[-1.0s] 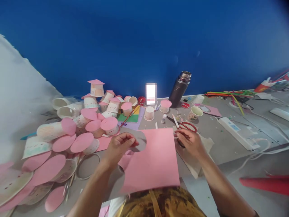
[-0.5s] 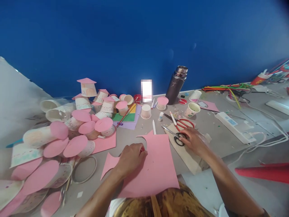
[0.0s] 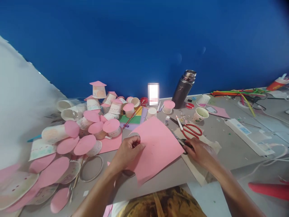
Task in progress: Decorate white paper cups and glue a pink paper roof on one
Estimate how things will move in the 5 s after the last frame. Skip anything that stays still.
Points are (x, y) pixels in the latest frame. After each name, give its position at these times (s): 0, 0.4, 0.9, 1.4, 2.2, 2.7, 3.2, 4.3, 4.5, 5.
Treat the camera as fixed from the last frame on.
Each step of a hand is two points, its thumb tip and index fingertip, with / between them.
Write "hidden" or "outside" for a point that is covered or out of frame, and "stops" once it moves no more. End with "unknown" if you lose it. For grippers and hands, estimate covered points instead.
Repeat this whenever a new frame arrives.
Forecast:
pink paper sheet: (154, 147) (143, 159) (142, 170) (141, 124) (136, 140) (139, 140) (139, 139) (138, 143) stops
black-handled scissors: (183, 143) (185, 142) (183, 124) (174, 118) (171, 156) (163, 154) (163, 155) (163, 159) stops
left hand: (144, 144)/(135, 149) (141, 148)/(145, 138) (144, 160)/(149, 152) (139, 143)/(139, 144) (139, 144)/(135, 135) (140, 144)/(139, 135) (140, 144)/(139, 135) (137, 147)/(136, 136) (138, 149)/(139, 138) (139, 151)/(142, 141)
right hand: (185, 145)/(184, 145) (187, 146)/(187, 145) (178, 135)/(173, 126) (164, 121)/(167, 119) (172, 160)/(163, 163) (162, 156)/(158, 168) (162, 157)/(158, 168) (161, 163)/(160, 174) stops

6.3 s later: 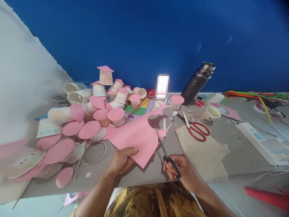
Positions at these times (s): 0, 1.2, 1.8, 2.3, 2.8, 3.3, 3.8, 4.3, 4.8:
pink paper sheet: (138, 136) (138, 143) (137, 145) (138, 145) (136, 145) (139, 144) stops
left hand: (139, 147)/(140, 130) (135, 167)/(145, 153) (135, 165)/(145, 148) (134, 164)/(144, 140) (132, 160)/(142, 139) (135, 155)/(140, 138) (135, 158)/(142, 140) (134, 159)/(142, 143) (134, 158)/(140, 149)
right hand: (164, 163)/(168, 176) (173, 168)/(167, 179) (169, 171)/(165, 178) (168, 169)/(166, 179) stops

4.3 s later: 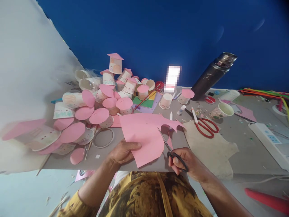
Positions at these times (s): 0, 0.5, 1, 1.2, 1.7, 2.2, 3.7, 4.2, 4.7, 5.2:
pink paper sheet: (145, 133) (145, 133) (145, 132) (145, 133) (146, 134) (146, 135) (152, 138) (153, 139) stops
black-handled scissors: (172, 153) (172, 153) (173, 156) (173, 157) (174, 159) (174, 158) (175, 162) stops
left hand: (141, 146)/(148, 133) (140, 145)/(147, 138) (138, 146)/(144, 138) (137, 147)/(143, 140) (136, 151)/(144, 144) (137, 153)/(145, 149) (142, 145)/(148, 141) (142, 147)/(146, 144) (143, 145)/(145, 143) (145, 144)/(148, 141)
right hand: (172, 159)/(169, 168) (171, 159)/(172, 169) (173, 162)/(175, 170) (173, 163)/(175, 172) (175, 167)/(177, 174) (175, 165)/(176, 175) (176, 170)/(179, 178) (176, 173)/(180, 180) (176, 173)/(183, 180) (176, 171)/(183, 177)

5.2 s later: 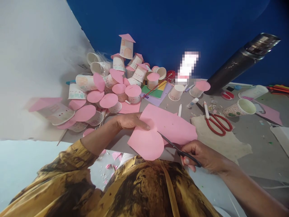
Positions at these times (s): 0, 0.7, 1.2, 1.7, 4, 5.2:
pink paper sheet: (161, 128) (163, 125) (162, 125) (171, 105) (165, 115) (166, 119)
black-handled scissors: (181, 153) (181, 151) (181, 151) (174, 135) (171, 144) (173, 143)
left hand: (151, 131)/(154, 129) (152, 131)/(158, 128) (154, 133)/(162, 127) (137, 118)/(144, 113) (152, 115)/(153, 120) (155, 116)/(155, 115)
right hand: (179, 160)/(185, 167) (179, 159)/(187, 165) (177, 158)/(187, 165) (172, 139)/(173, 149) (170, 150)/(167, 157) (170, 148)/(174, 159)

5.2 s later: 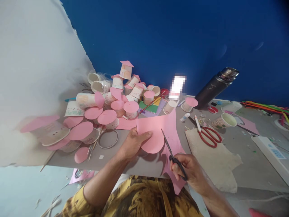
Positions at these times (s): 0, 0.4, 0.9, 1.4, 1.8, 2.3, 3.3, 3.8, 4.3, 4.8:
pink paper sheet: (165, 134) (166, 137) (165, 141) (165, 141) (165, 141) (166, 145) (166, 148) (169, 152) (169, 156) (169, 158)
black-handled scissors: (173, 158) (174, 158) (176, 157) (176, 156) (176, 156) (177, 155) (179, 153) (181, 154) (181, 158) (181, 159)
pink paper circle: hidden hidden hidden hidden hidden hidden (153, 143) (155, 147) (154, 151) (154, 153)
left hand: (155, 132)/(154, 130) (157, 133)/(156, 131) (157, 134)/(156, 132) (157, 133)/(156, 130) (157, 134)/(156, 130) (157, 135)/(156, 136) (158, 136)/(159, 134) (161, 140)/(160, 140) (160, 145)/(160, 142) (160, 148)/(159, 147)
right hand: (171, 164)/(174, 176) (172, 164)/(176, 175) (174, 164)/(180, 173) (177, 162)/(177, 171) (176, 161)/(177, 172) (177, 162)/(181, 172) (178, 159)/(186, 167) (180, 160)/(189, 168) (182, 166)/(191, 175) (181, 167)/(190, 174)

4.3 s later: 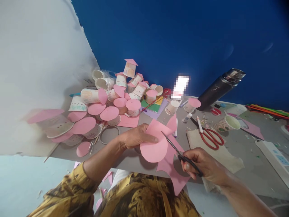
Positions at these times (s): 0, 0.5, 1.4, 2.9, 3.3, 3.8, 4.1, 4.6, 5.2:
left hand: (161, 143)/(161, 141) (160, 146)/(159, 145) (157, 141)/(159, 142) (157, 149)/(158, 149) (155, 142)/(157, 143) (154, 145)/(155, 146) (154, 148)/(157, 147) stops
right hand: (181, 165)/(190, 174) (181, 166)/(189, 174) (182, 164)/(191, 176) (180, 166)/(189, 174) (180, 164)/(188, 174) (178, 166)/(188, 174) (178, 169)/(187, 174) stops

